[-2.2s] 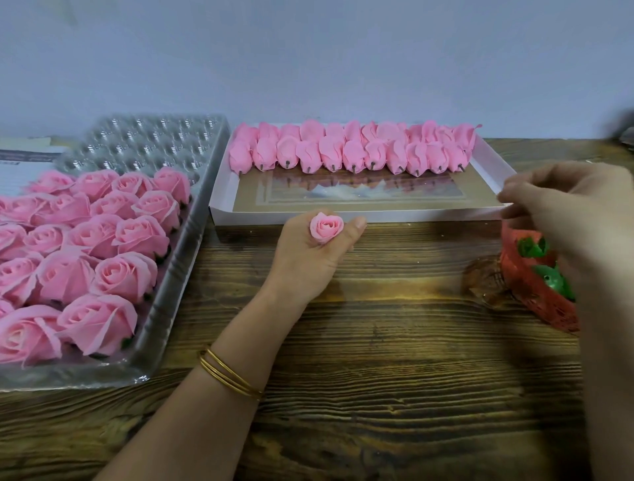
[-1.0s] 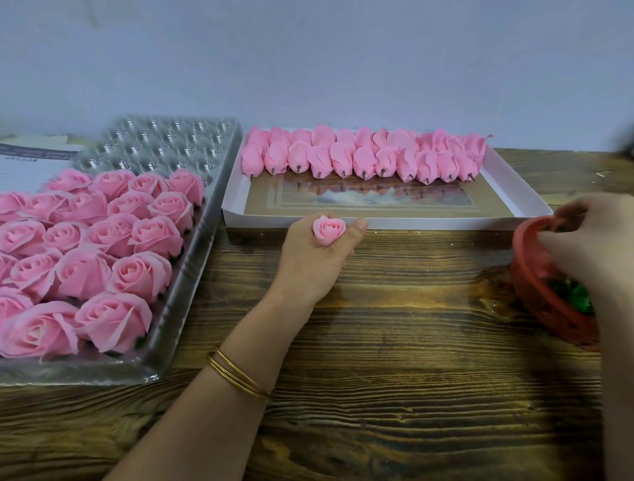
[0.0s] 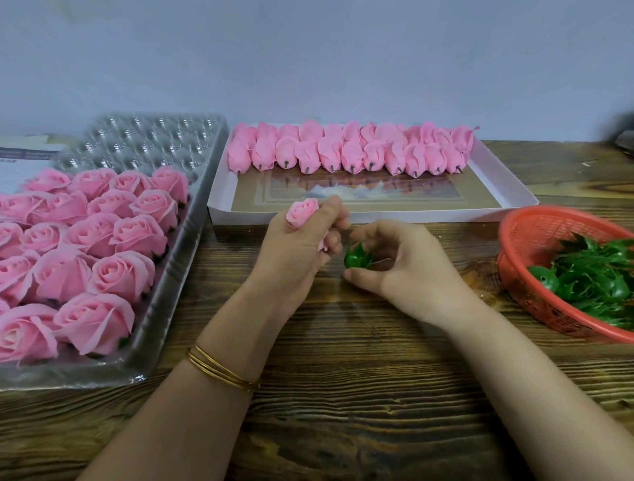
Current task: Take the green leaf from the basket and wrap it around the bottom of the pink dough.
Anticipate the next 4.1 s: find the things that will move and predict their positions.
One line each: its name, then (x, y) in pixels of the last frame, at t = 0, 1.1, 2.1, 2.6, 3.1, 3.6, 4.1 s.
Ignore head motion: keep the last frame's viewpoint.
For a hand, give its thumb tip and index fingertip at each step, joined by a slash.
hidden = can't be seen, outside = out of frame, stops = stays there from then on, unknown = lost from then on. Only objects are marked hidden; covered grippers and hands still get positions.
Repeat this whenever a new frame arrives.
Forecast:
pink rose bud: (306, 217) (311, 224) (288, 219) (310, 223) (321, 226) (319, 225) (311, 222)
green leaf calyx: (358, 258) (331, 272) (335, 275) (350, 264) (346, 259) (344, 250) (335, 246)
left hand: (337, 202)/(348, 214) (334, 195)/(347, 223) (306, 192)/(310, 209) (331, 193)/(336, 217) (343, 197)/(347, 226) (341, 196)/(344, 225) (329, 189)/(332, 218)
right hand: (340, 276)/(347, 242) (330, 283)/(329, 258) (321, 293)/(319, 260) (331, 280)/(347, 247) (329, 275)/(340, 249) (332, 269)/(336, 239) (342, 249)/(329, 235)

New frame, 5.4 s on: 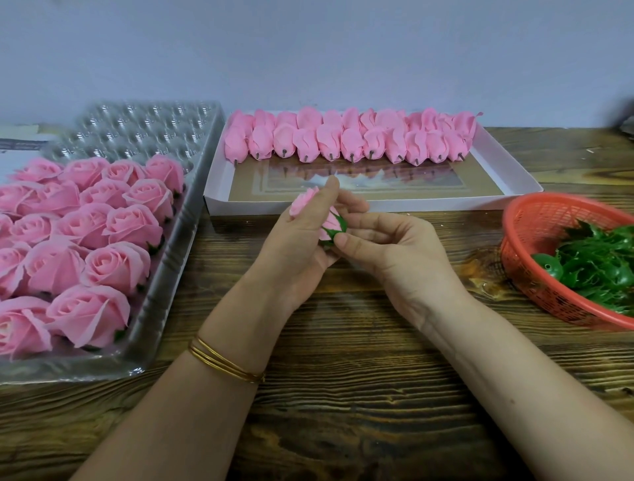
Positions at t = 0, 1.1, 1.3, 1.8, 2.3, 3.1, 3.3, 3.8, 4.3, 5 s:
pink rose bud: (315, 212) (322, 216) (323, 219) (327, 221) (330, 225) (343, 209) (336, 213) (327, 213) (334, 214) (342, 222)
green leaf calyx: (334, 228) (336, 234) (335, 238) (336, 242) (334, 249) (343, 227) (337, 231) hidden hidden hidden
left hand: (335, 180)/(361, 206) (342, 184)/(372, 189) (341, 188)/(370, 192) (355, 191)/(381, 193) (367, 199)/(389, 197) (383, 232)/(371, 215) (384, 234)/(381, 221) (364, 217)/(371, 215) (368, 213)/(371, 227) (356, 232)/(367, 231)
right hand: (334, 243)/(333, 221) (344, 241)/(326, 230) (345, 245)/(328, 232) (339, 253)/(334, 233) (343, 256)/(325, 229) (340, 244)/(340, 218) (334, 250)/(337, 219) (330, 251)/(356, 203) (359, 204)/(354, 193) (316, 203)/(313, 198)

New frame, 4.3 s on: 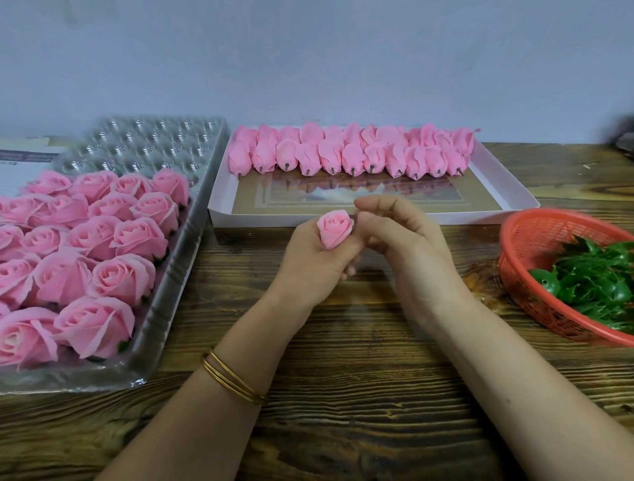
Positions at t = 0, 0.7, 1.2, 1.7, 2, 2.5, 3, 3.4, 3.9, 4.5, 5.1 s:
pink rose bud: (335, 228) (343, 236) (341, 232) (354, 243) (356, 252) (357, 244) (348, 245) (348, 237) (341, 240) (337, 232) (365, 260)
left hand: (368, 227)/(371, 241) (356, 246)/(367, 244) (356, 239)/(368, 246) (391, 262)/(371, 271) (398, 275)/(388, 278) (396, 284)/(387, 275) (381, 269)/(374, 259) (374, 267)/(374, 247) (377, 261)/(372, 244) (380, 260)/(371, 252) (399, 308)/(388, 295)
right hand: (359, 219)/(354, 208) (317, 218)/(314, 213) (309, 232)/(311, 213) (364, 189)/(339, 198) (346, 240)/(326, 237) (344, 269)/(313, 243) (342, 211)/(336, 207) (315, 241)/(321, 225) (336, 224)/(324, 218) (352, 245)/(325, 216) (319, 255)/(310, 257)

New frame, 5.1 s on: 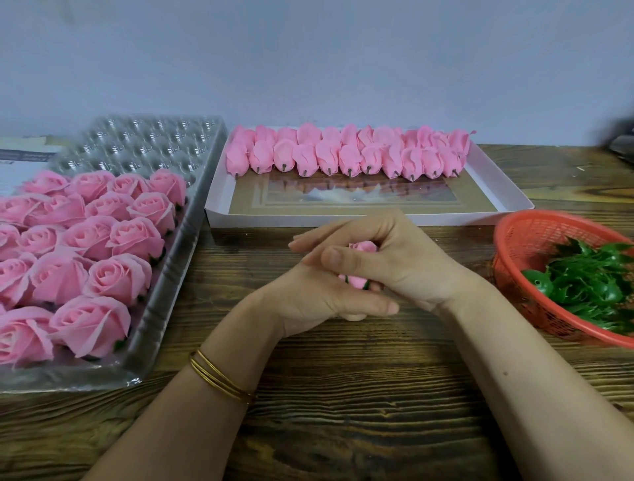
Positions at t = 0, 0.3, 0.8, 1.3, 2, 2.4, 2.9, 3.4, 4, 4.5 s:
pink rose bud: (361, 261) (354, 250) (350, 249) (342, 249) (347, 241) (342, 251) (344, 242) (346, 247) (344, 240) (340, 237)
left hand: (393, 308)/(383, 296) (388, 303)/(397, 289) (386, 295)/(384, 273) (371, 274)/(369, 258) (371, 257)/(373, 259) (375, 262)/(376, 261) (362, 253)/(373, 260) (376, 271)/(377, 243) (369, 270)/(367, 249) (374, 265)/(368, 258)
right hand: (315, 255)/(305, 257) (315, 264)/(297, 245) (317, 261)/(301, 227) (329, 210)/(314, 227) (308, 235)/(304, 223) (326, 216)/(312, 232) (303, 239)/(300, 223) (316, 239)/(309, 224) (309, 254)/(303, 219) (312, 256)/(300, 220)

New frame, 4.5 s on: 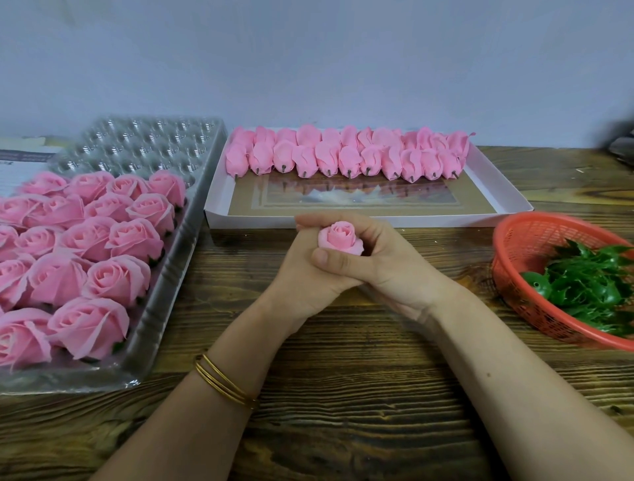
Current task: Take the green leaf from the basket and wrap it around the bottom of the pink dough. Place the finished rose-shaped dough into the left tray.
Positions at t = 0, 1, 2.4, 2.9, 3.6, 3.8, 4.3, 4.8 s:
pink rose bud: (340, 239) (309, 220) (320, 220) (329, 217) (329, 212) (327, 212) (273, 174) (59, 112)
green leaf calyx: hidden hidden (327, 239) hidden hidden hidden hidden (65, 138)
left hand: (373, 267)/(368, 260) (352, 233)/(349, 233) (351, 212)/(318, 174) (346, 221)/(333, 208) (347, 222)/(338, 204) (340, 221)/(337, 207) (285, 186)/(285, 184) (74, 132)/(70, 128)
right hand: (312, 258)/(299, 222) (314, 268)/(302, 235) (321, 255)/(316, 227) (318, 259)/(318, 222) (315, 255)/(323, 221) (314, 254)/(334, 220) (312, 251)/(334, 211) (316, 247)/(336, 207)

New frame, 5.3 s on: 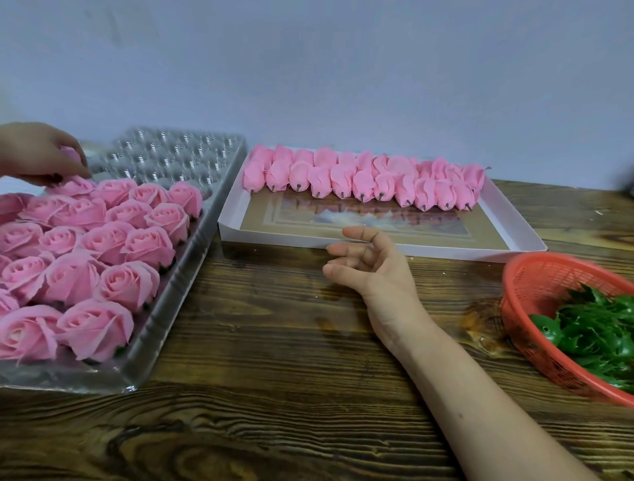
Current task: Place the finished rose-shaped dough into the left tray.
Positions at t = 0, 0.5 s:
pink rose bud: (69, 157) (93, 165)
left hand: (70, 178)/(67, 173) (89, 182)/(102, 184)

